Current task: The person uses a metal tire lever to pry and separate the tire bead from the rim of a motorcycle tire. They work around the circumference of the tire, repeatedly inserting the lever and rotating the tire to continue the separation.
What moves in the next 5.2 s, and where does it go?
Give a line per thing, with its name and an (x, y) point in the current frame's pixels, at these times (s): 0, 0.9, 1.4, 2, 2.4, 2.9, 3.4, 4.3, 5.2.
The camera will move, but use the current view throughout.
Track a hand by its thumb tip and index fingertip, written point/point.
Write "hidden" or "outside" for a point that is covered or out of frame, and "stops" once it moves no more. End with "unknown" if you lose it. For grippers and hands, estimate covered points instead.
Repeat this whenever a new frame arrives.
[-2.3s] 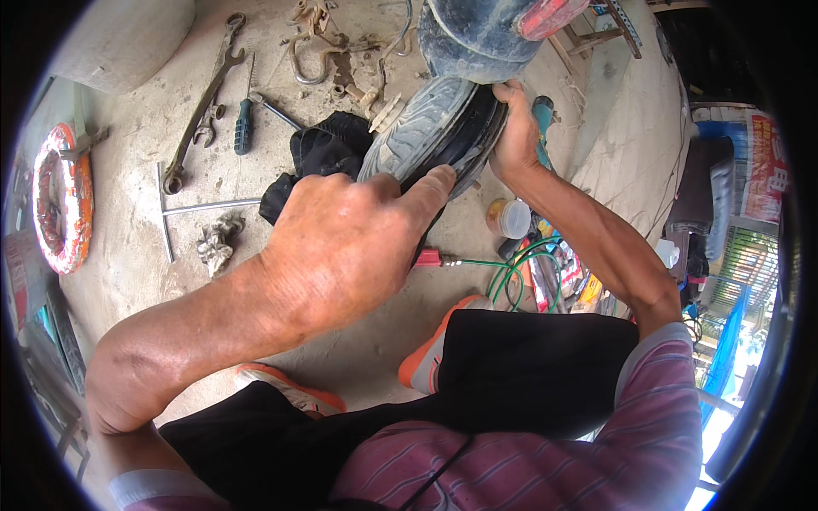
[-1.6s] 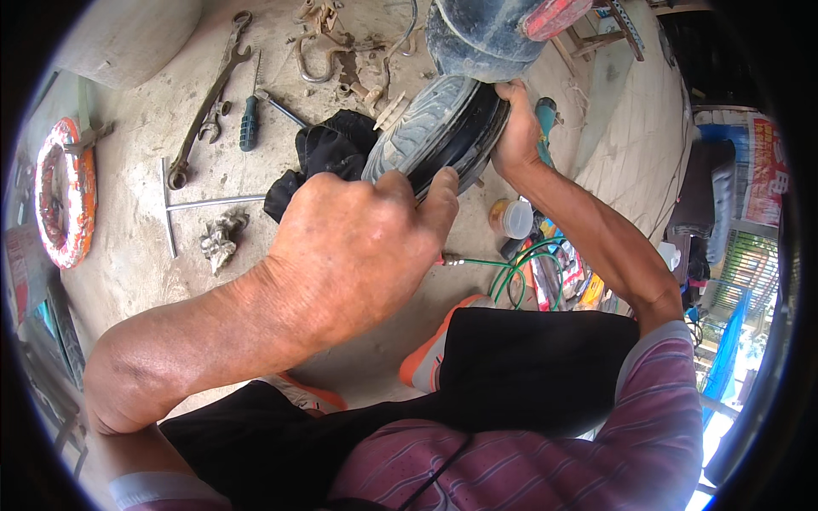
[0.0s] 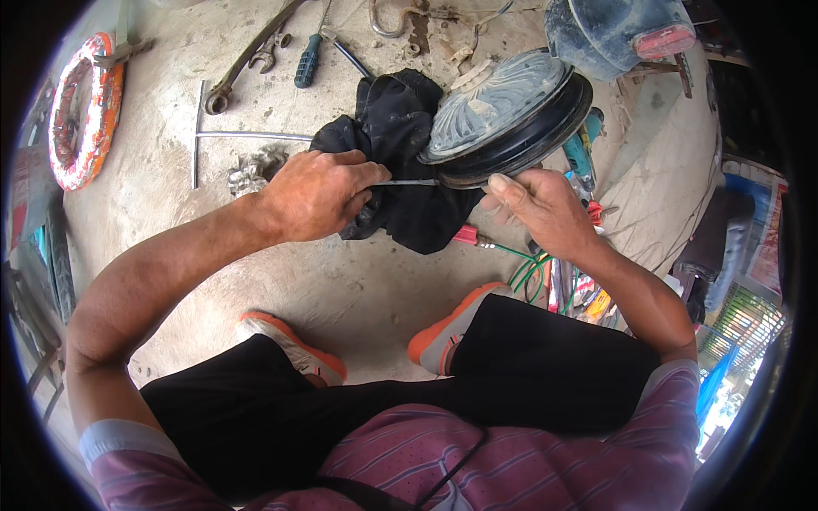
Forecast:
flat metal lever with black and yellow handle: (390, 183) (399, 200) (467, 171) (507, 169) (523, 161) (523, 162) (521, 159) (557, 132) (556, 134)
left hand: (358, 198)/(382, 174) (384, 217)/(387, 193) (405, 193)/(449, 167) (434, 198)/(491, 168) (450, 196)/(507, 159) (450, 213)/(502, 162) (452, 199)/(508, 160) (494, 187)/(540, 133) (486, 190)/(535, 137)
right hand: (493, 179)/(489, 197) (554, 122)/(548, 152) (588, 102)/(594, 114) (599, 69)/(572, 57) (560, 80)/(569, 69) (592, 64)/(572, 53) (556, 75)/(566, 66) (569, 73)/(565, 64) (591, 79)/(569, 67)

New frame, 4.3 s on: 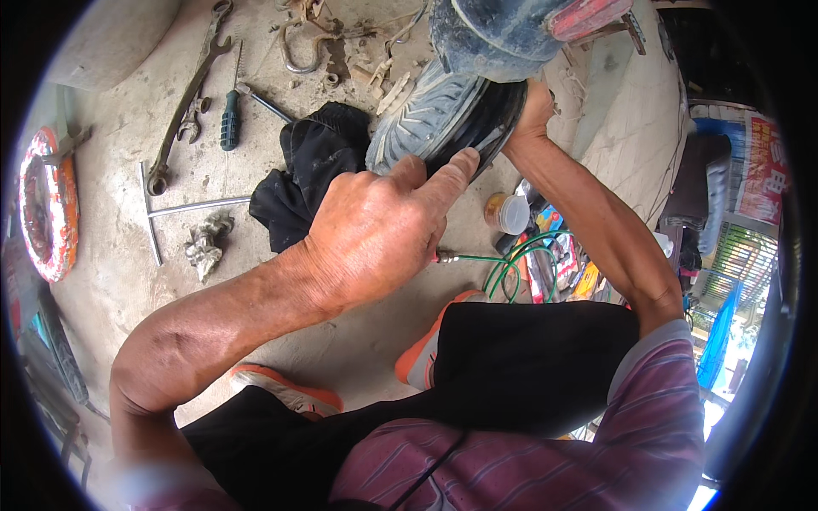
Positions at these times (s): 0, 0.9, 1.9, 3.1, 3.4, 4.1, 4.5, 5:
flat metal lever with black and yellow handle: (484, 144) (482, 148) (362, 228) (420, 147) (419, 165) (415, 207) (446, 188) (457, 174)
left hand: (426, 220)/(464, 152) (416, 228)/(458, 158) (321, 258)/(357, 228) (433, 161)/(405, 158) (396, 162)/(389, 152) (364, 255)/(397, 207) (391, 234)/(427, 184) (398, 228)/(437, 182)
right hand: (501, 62)/(495, 53) (527, 62)/(500, 55) (527, 53)/(510, 44) (509, 38)/(482, 33) (506, 46)/(490, 36) (533, 39)/(495, 38) (530, 44)/(495, 39) (527, 46)/(490, 43)

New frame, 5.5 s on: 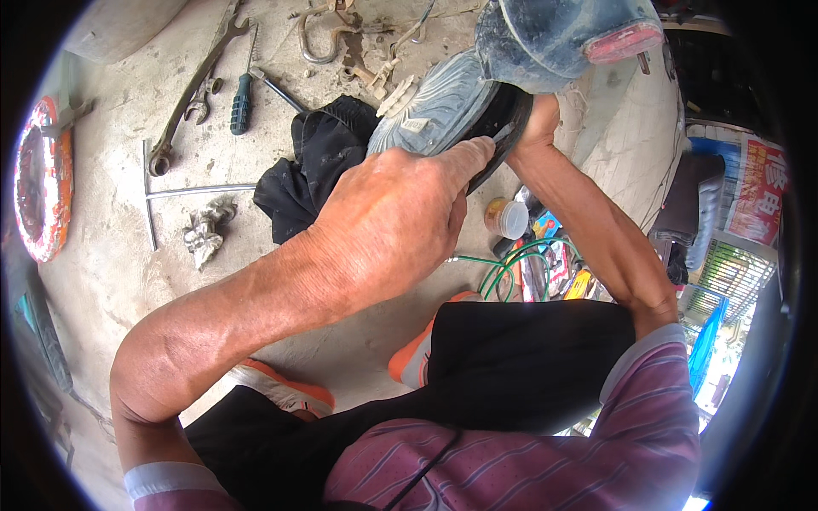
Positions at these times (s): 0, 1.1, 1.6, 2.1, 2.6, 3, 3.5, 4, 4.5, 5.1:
flat metal lever with black and yellow handle: (498, 135) (509, 124) (486, 150) (508, 121) (504, 133) (486, 120) (492, 124) (483, 154) stops
black wheel rim with grey ribbed hub: (452, 120) (452, 110) (427, 123) (445, 104) (444, 115) (459, 129) (461, 132) (444, 126) (444, 128) (437, 128)
left hand: (436, 195)/(466, 154) (450, 168)/(474, 125) (429, 204)/(458, 156) (464, 166)/(477, 127) (463, 173)/(476, 137) (473, 134)/(480, 109) (479, 142)/(491, 118) (448, 191)/(465, 158) (418, 202)/(457, 158) (429, 208)/(467, 161)
right hand: (533, 63)/(498, 56) (502, 74)/(485, 65) (498, 69)/(479, 60) (499, 73)/(478, 66) (503, 74)/(481, 65) (513, 78)/(490, 63) (511, 80)/(488, 67) (509, 79)/(490, 67) (509, 69)/(486, 59) (508, 74)/(486, 60)

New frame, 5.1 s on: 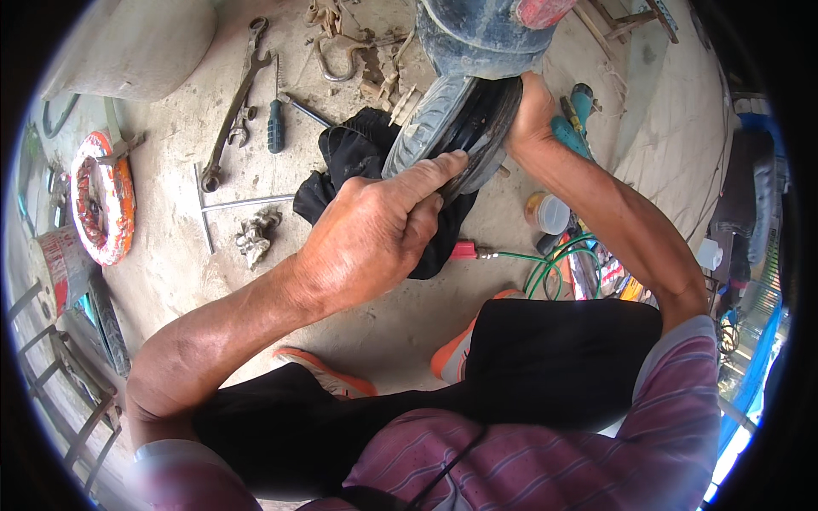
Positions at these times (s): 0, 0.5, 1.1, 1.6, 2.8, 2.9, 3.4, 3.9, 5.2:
flat metal lever with black and yellow handle: (473, 149) (465, 164) (469, 158) (468, 157) (467, 154) (424, 208) (350, 199) (368, 238) (402, 221)
black wheel rim with grey ribbed hub: (456, 129) (455, 132) (464, 129) (474, 124) (465, 126) (466, 135) (467, 128) (474, 127) (476, 128)
left hand: (424, 206)/(458, 158) (413, 217)/(449, 170) (412, 223)/(451, 168) (411, 214)/(449, 165) (412, 209)/(452, 159) (367, 250)/(410, 211) (356, 223)/(347, 217) (358, 253)/(355, 243) (372, 245)/(393, 223)
right hand: (516, 66)/(494, 55) (514, 70)/(496, 62) (513, 57)/(500, 48) (513, 60)/(503, 57) (521, 54)/(500, 52) (522, 56)/(507, 54) (521, 46)/(507, 44) (533, 41)/(513, 40) (539, 46)/(519, 46)

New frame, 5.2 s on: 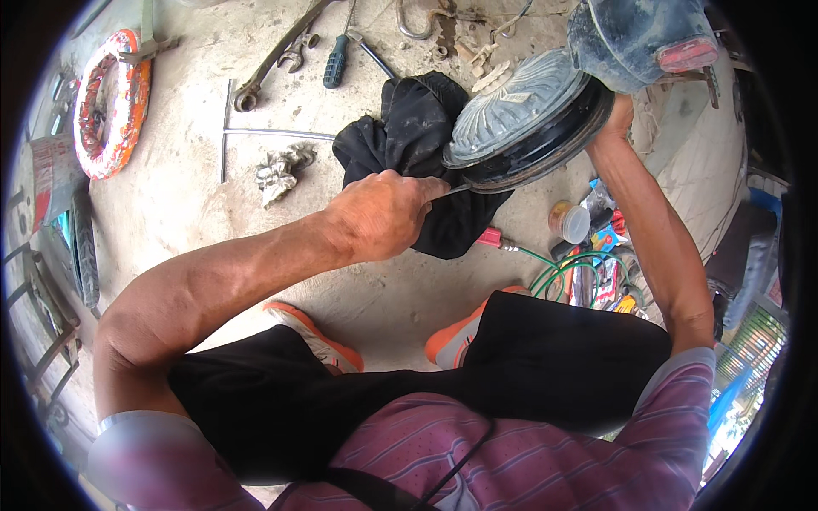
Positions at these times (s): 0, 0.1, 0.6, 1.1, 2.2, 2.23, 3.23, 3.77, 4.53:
flat metal lever with black and yellow handle: (451, 190) (432, 182) (467, 195) (463, 194) (507, 174) (507, 174) (555, 148) (527, 160) (583, 125)
black wheel rim with grey ribbed hub: (529, 123) (523, 122) (525, 123) (522, 124) (519, 123) (519, 124) (521, 119) (519, 115) (541, 108)
left hand: (416, 208)/(439, 191) (407, 193)/(430, 180) (423, 215)/(447, 192) (413, 216)/(444, 190) (431, 212)/(498, 170) (431, 214)/(497, 170) (479, 192)/(531, 142) (455, 201)/(515, 156) (523, 158)/(550, 132)
right hand: (610, 69)/(589, 62) (609, 66)/(586, 55) (601, 67)/(579, 57) (607, 66)/(583, 56) (595, 73)/(579, 60) (594, 73)/(579, 60) (588, 76)/(576, 66) (592, 72)/(575, 63) (599, 78)/(580, 65)

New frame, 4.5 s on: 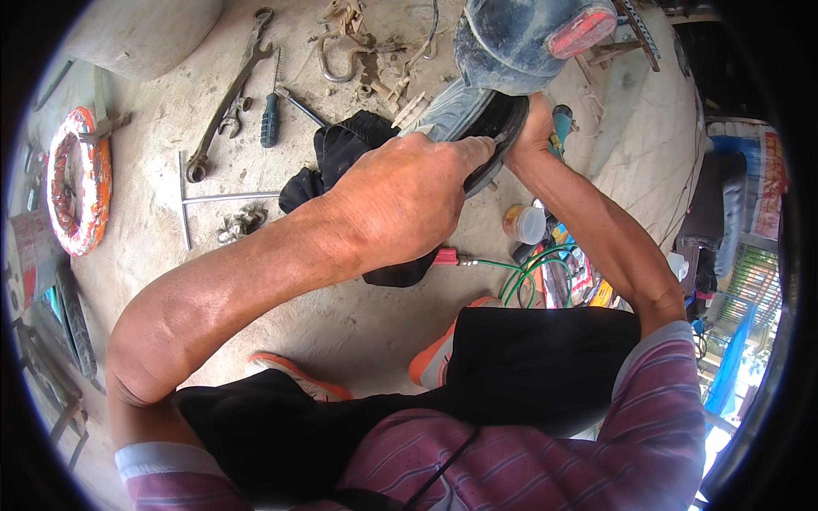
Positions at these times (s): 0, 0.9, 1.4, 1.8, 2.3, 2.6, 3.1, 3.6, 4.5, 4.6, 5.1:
flat metal lever with black and yellow handle: (500, 138) (500, 143) (443, 153) (443, 158) (487, 131) (498, 129) (473, 126) (485, 140) (495, 133) (496, 133) (501, 129)
black wheel rim with grey ribbed hub: (473, 124) (479, 126) (465, 139) (471, 137) (493, 131) (501, 129) (481, 135) (479, 133) (463, 97) (465, 101) (486, 121)
left hand: (443, 186)/(470, 152) (445, 193)/(477, 156) (386, 202)/(427, 162) (424, 181)/(436, 162) (465, 151)/(471, 144) (459, 162)/(474, 137) (433, 154)/(454, 131) (438, 172)/(463, 149) (501, 159)/(506, 147) (494, 161)/(500, 146) (448, 171)/(468, 151)
right hand: (524, 80)/(505, 72) (530, 84)/(512, 80) (533, 82)/(509, 81) (535, 86)/(512, 84) (535, 88)/(509, 88) (538, 90)/(510, 89) (536, 87)/(510, 85) (537, 86)/(510, 86) (507, 90)/(494, 91) (510, 88)/(496, 90) (528, 85)/(503, 83)

